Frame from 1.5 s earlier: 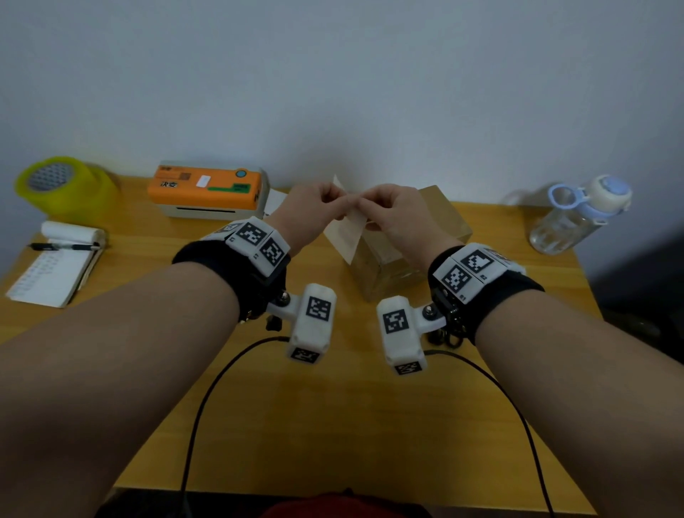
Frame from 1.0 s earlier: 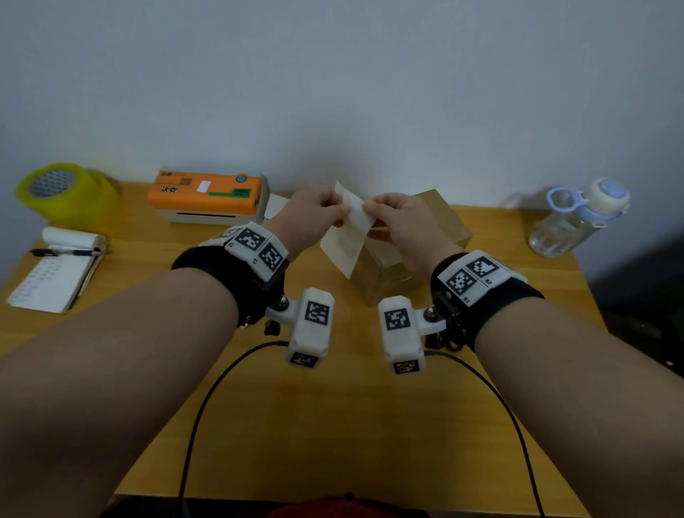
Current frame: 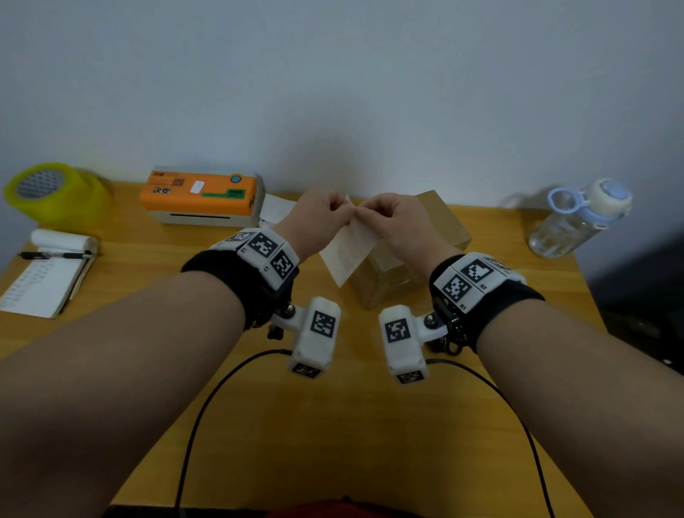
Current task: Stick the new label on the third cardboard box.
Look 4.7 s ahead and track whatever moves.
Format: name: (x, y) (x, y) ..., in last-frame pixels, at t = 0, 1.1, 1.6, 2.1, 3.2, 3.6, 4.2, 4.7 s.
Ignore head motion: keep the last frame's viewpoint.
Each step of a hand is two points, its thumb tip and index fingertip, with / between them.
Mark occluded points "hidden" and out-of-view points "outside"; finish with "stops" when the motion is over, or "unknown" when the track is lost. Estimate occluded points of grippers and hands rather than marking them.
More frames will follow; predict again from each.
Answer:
white shipping label: (347, 248) (363, 234) (368, 212) (360, 197) (380, 211) (372, 201) stops
white label backing paper: hidden hidden (347, 226) (340, 183) (348, 209) (347, 198) (344, 190) (335, 202)
left hand: (354, 205)/(349, 219) (360, 200)/(357, 208) (353, 200)/(355, 206) (372, 205)/(370, 210) (343, 215)/(336, 224) (363, 211)/(362, 210) (349, 201)/(347, 212) (328, 201)/(323, 214)
right hand: (356, 206)/(353, 212) (362, 193)/(358, 200) (379, 183)/(371, 194) (383, 187)/(374, 199) (390, 201)/(387, 208) (386, 198)/(378, 203) (375, 205)/(369, 209) (381, 200)/(375, 205)

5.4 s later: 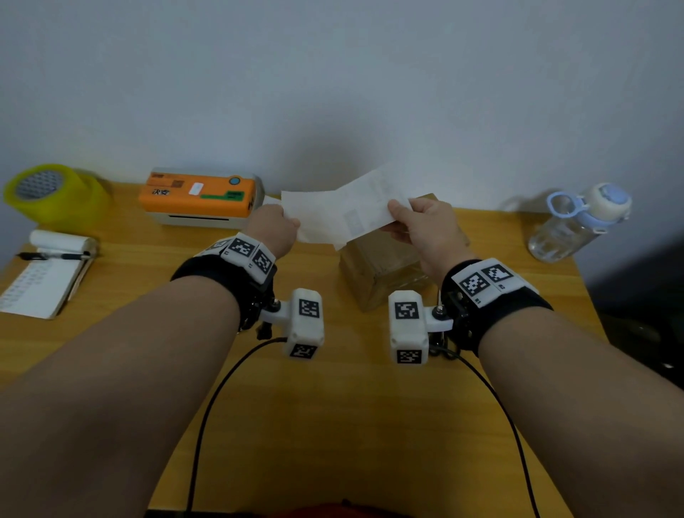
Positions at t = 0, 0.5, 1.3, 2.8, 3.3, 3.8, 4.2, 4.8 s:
white shipping label: (368, 206) (365, 198) (362, 191) (391, 203) (398, 218) (362, 233) (361, 236) (361, 241)
white label backing paper: (310, 217) (295, 215) (236, 247) hidden (248, 275) hidden hidden hidden
left hand: (294, 217)/(284, 229) (268, 224)/(267, 238) (235, 230)/(232, 239) (374, 203)/(370, 195) (375, 230)/(368, 220) (332, 213)/(325, 214) (336, 232)/(329, 232) (335, 231)/(325, 235)
right hand: (391, 201)/(383, 209) (394, 193)/(389, 210) (378, 181)/(376, 202) (417, 199)/(456, 164) (429, 217)/(433, 228) (388, 229)/(402, 254) (389, 230)/(397, 253) (389, 237)/(399, 254)

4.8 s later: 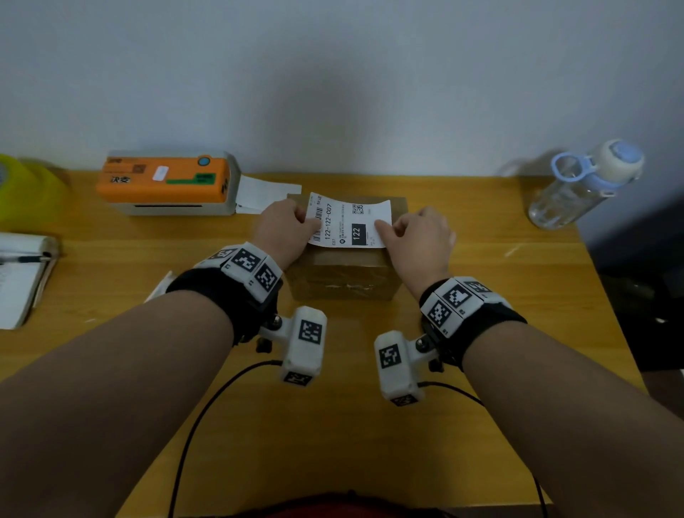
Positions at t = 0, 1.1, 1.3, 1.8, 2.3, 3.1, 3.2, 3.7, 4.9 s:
white shipping label: (348, 223) (341, 225) (346, 225) (338, 225) (325, 228) (346, 226) stops
left hand: (318, 214)/(308, 219) (320, 218)/(312, 223) (320, 218)/(311, 223) (295, 218)/(294, 217) (286, 188)/(291, 197) (309, 215)/(310, 197) (334, 225)/(316, 203) (317, 227)/(304, 198) (304, 209)/(276, 200)
right hand: (380, 217)/(392, 235) (332, 243)/(364, 204) (351, 241)/(378, 204) (327, 243)/(361, 204) (330, 211)/(344, 177) (382, 219)/(386, 195) (358, 226)/(384, 198) (358, 233)/(390, 197) (376, 230)/(389, 199)

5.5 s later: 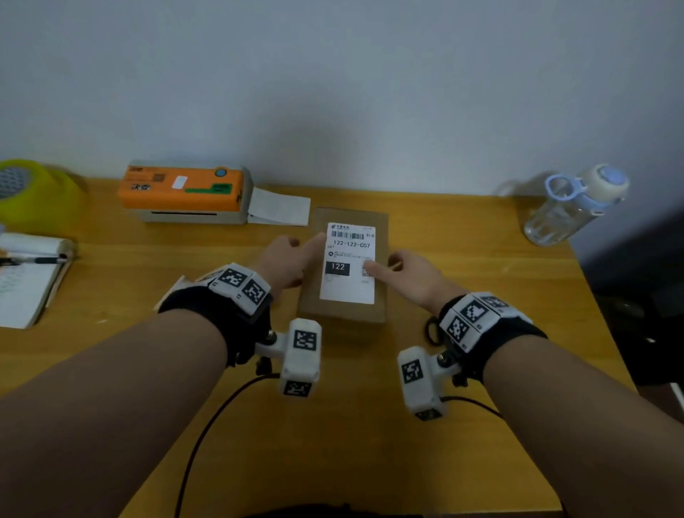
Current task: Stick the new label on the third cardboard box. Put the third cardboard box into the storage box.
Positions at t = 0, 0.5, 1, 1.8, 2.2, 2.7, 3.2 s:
white shipping label: (348, 263) (340, 232) (251, 228) outside outside outside outside
brown cardboard box: (347, 268) (337, 233) (257, 214) outside outside outside outside
left hand: (324, 233)/(297, 239) (322, 233)/(298, 226) (221, 237)/(209, 231) outside outside outside outside
right hand: (365, 260)/(385, 267) (349, 242)/(372, 226) (265, 237)/(291, 206) outside outside outside outside

